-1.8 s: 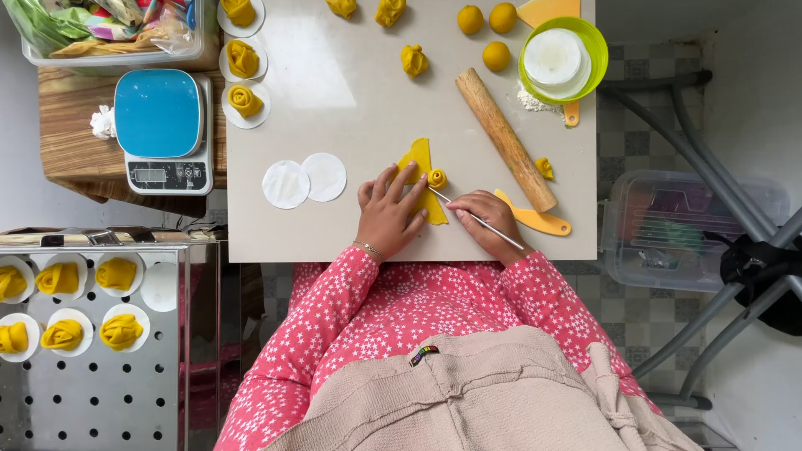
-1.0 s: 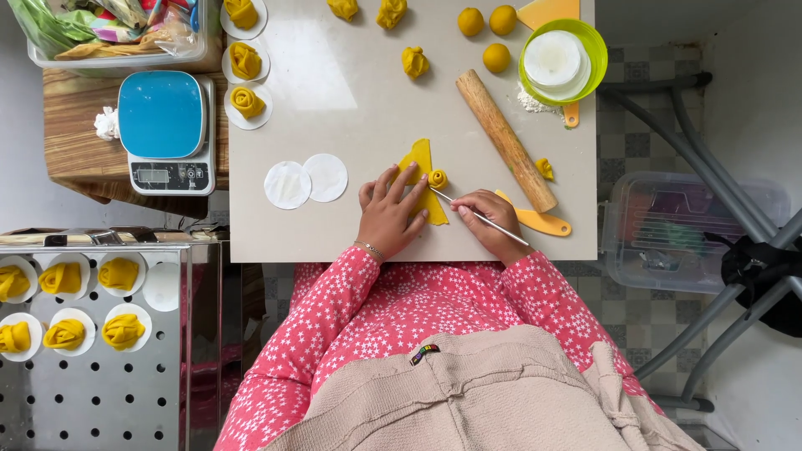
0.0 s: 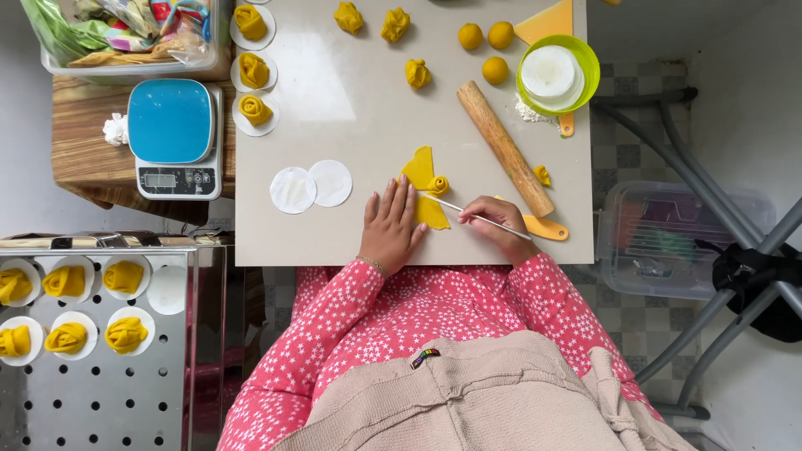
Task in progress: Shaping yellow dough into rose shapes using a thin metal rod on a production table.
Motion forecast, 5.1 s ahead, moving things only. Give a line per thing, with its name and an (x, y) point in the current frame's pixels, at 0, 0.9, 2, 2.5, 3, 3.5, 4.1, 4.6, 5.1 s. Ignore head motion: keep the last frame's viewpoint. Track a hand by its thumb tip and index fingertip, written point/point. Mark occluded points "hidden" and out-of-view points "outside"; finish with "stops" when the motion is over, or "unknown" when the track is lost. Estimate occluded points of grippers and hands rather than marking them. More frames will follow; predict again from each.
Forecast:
thin metal rod: (476, 217) (464, 231) (446, 205) (446, 203) (445, 204) (442, 207) (442, 207) (440, 213) (440, 215)
left hand: (425, 225)/(414, 188) (411, 249)/(402, 211) (429, 232)/(423, 193) (431, 224)/(427, 187) (424, 228)/(425, 195) (421, 229)/(422, 199) (427, 236)/(427, 203) stops
right hand: (471, 220)/(460, 219) (486, 238)/(471, 233) (472, 221)/(461, 214) (472, 219)/(462, 206) (471, 222)/(459, 214) (471, 231)/(458, 216) (458, 237)/(451, 211) (462, 243)/(449, 221) (462, 245)/(448, 224)

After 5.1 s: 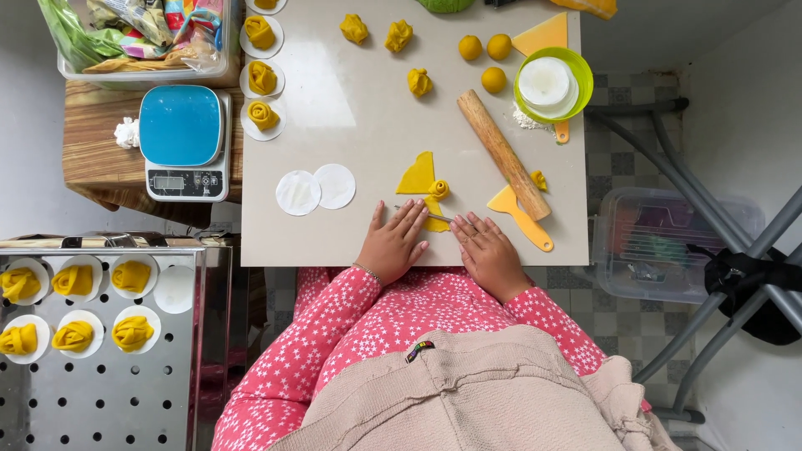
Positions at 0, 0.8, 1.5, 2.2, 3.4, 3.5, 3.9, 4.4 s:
thin metal rod: (440, 218) (437, 228) (437, 228) (439, 232) (439, 237) (440, 237) (440, 237) (444, 227)
left hand: (426, 243)/(427, 210) (419, 255)/(423, 226) (426, 256)/(424, 223) (425, 254)/(427, 224) (416, 259)/(425, 232) (415, 260)/(425, 234) (416, 260)/(425, 234) (431, 248)/(428, 212)
right hand: (461, 246)/(447, 226) (463, 262)/(449, 243) (458, 264)/(448, 241) (458, 267)/(448, 245) (461, 271)/(452, 248) (462, 272)/(452, 249) (462, 271)/(453, 248) (461, 255)/(458, 226)

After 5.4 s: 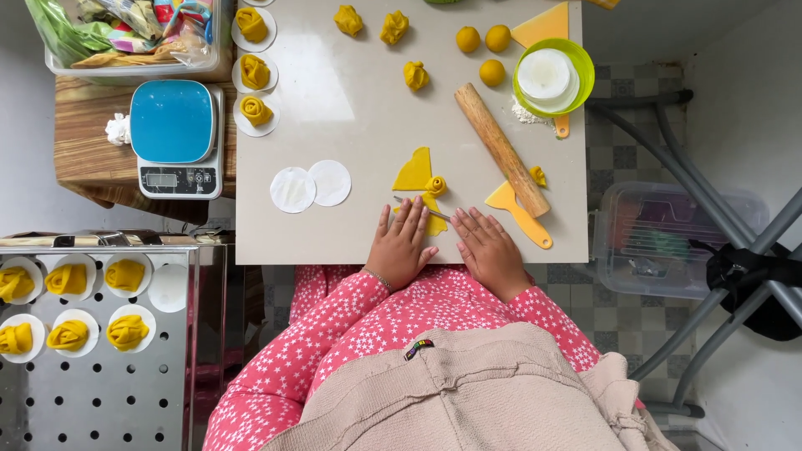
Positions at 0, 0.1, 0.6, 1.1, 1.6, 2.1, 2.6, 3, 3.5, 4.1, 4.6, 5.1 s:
thin metal rod: (440, 215) (441, 213) (443, 210) (445, 209) (450, 213) (451, 217) (434, 160) (431, 176) (427, 177) stops
left hand: (437, 249)/(428, 209) (437, 245)/(429, 205) (441, 237)/(434, 198) (445, 237)/(438, 200) (445, 234)/(444, 199) (427, 246)/(435, 213) (421, 214)/(412, 178) (426, 231)/(419, 196) (429, 226)/(415, 192) (434, 222)/(410, 186) (434, 218)/(406, 182) (430, 216)/(409, 186)
right hand: (459, 245)/(449, 220) (460, 243)/(451, 217) (458, 243)/(449, 219) (458, 239)/(453, 214) (465, 234)/(462, 217) (476, 220)/(474, 218) (456, 146)/(456, 150) (448, 158)/(450, 160) (454, 169)/(440, 163) (446, 173)/(432, 152) (443, 166)/(428, 147) (442, 174)/(430, 166)

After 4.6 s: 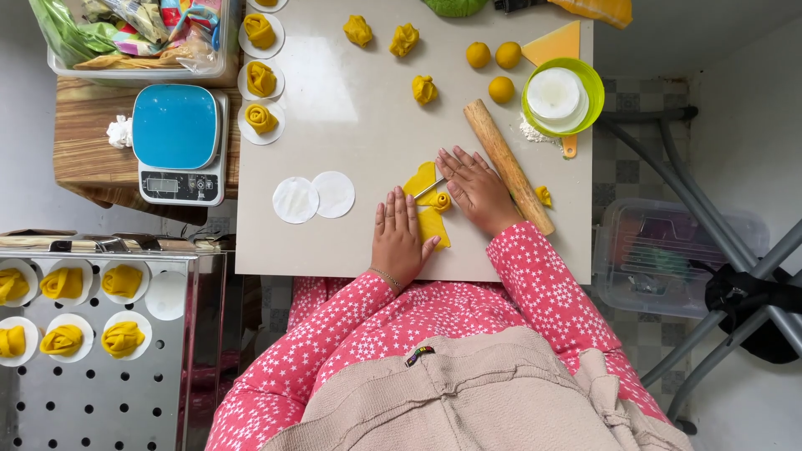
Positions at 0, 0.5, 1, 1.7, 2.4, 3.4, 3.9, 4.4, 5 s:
thin metal rod: (430, 188) (427, 192) (427, 190) (424, 185) (420, 176) (414, 173) (417, 170) (428, 179) (425, 166)
left hand: (438, 236)/(411, 198) (434, 234)/(414, 202) (448, 248)/(422, 207) (448, 230)/(414, 194) (442, 216)/(407, 184) (430, 203)/(395, 170) (423, 203)/(394, 171) (428, 218)/(425, 191) (430, 215)/(416, 181)
right hand: (449, 185)/(434, 164) (448, 194)/(436, 184) (449, 189)/(433, 180) (442, 181)/(423, 165) (432, 169)/(414, 152) (420, 156)/(402, 141) (430, 155)/(436, 157) (437, 168)/(447, 165) (450, 170)/(432, 163)

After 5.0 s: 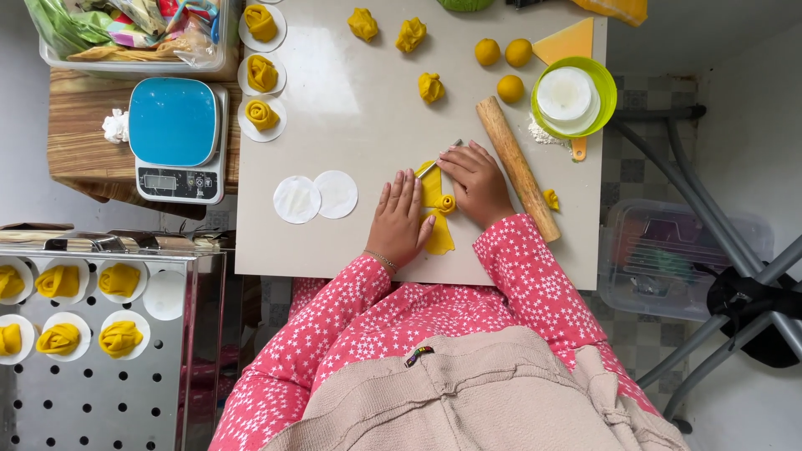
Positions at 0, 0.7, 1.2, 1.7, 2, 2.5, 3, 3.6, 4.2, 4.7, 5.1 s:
thin metal rod: (430, 167) (423, 164) (431, 171) (432, 177) (434, 183) (438, 186) (430, 199) (456, 166) (461, 165) (454, 159) (448, 152)
left hand: (434, 217)/(421, 181) (429, 208)/(409, 174) (429, 216)/(423, 188) (428, 216)/(420, 184) (429, 224)/(425, 194) (430, 229)/(427, 197) (425, 241)/(430, 215) (422, 260)/(425, 229) (426, 265)/(432, 234) (507, 272)/(524, 254) (603, 314)/(586, 284)
right hand: (456, 171)/(438, 164) (463, 169)/(427, 152) (467, 168)/(441, 161) (466, 173)/(440, 164) (478, 188)/(448, 174) (476, 194)/(449, 178) (470, 189)/(458, 186) (481, 196)/(478, 189) (477, 199)/(477, 193) (466, 198)/(469, 190) (464, 193)/(461, 183)

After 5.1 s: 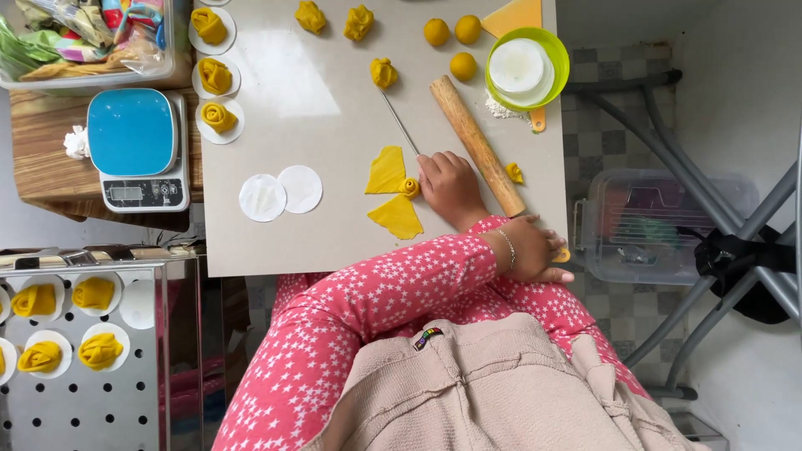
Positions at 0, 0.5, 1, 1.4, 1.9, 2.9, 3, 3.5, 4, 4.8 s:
small orange plastic scraper: (559, 254) (550, 247) (513, 234) (479, 225) (471, 196) (451, 153) stops
left hand: (571, 278)/(558, 252) (570, 274)/(547, 241) (554, 278)/(536, 238) (522, 277)/(512, 225) (414, 261)/(431, 232) (375, 230)/(374, 205) (375, 230)/(375, 205) (368, 229)/(370, 206) (376, 218)/(374, 212) (378, 213)/(373, 217)
right hand: (422, 171)/(419, 162) (432, 176)/(428, 157) (499, 268)/(502, 260) (512, 250)/(513, 233) (476, 250)/(480, 225) (403, 240)/(403, 215) (403, 241)/(404, 220) (403, 239)/(402, 230) (428, 208)/(431, 211) (428, 211)/(429, 214)

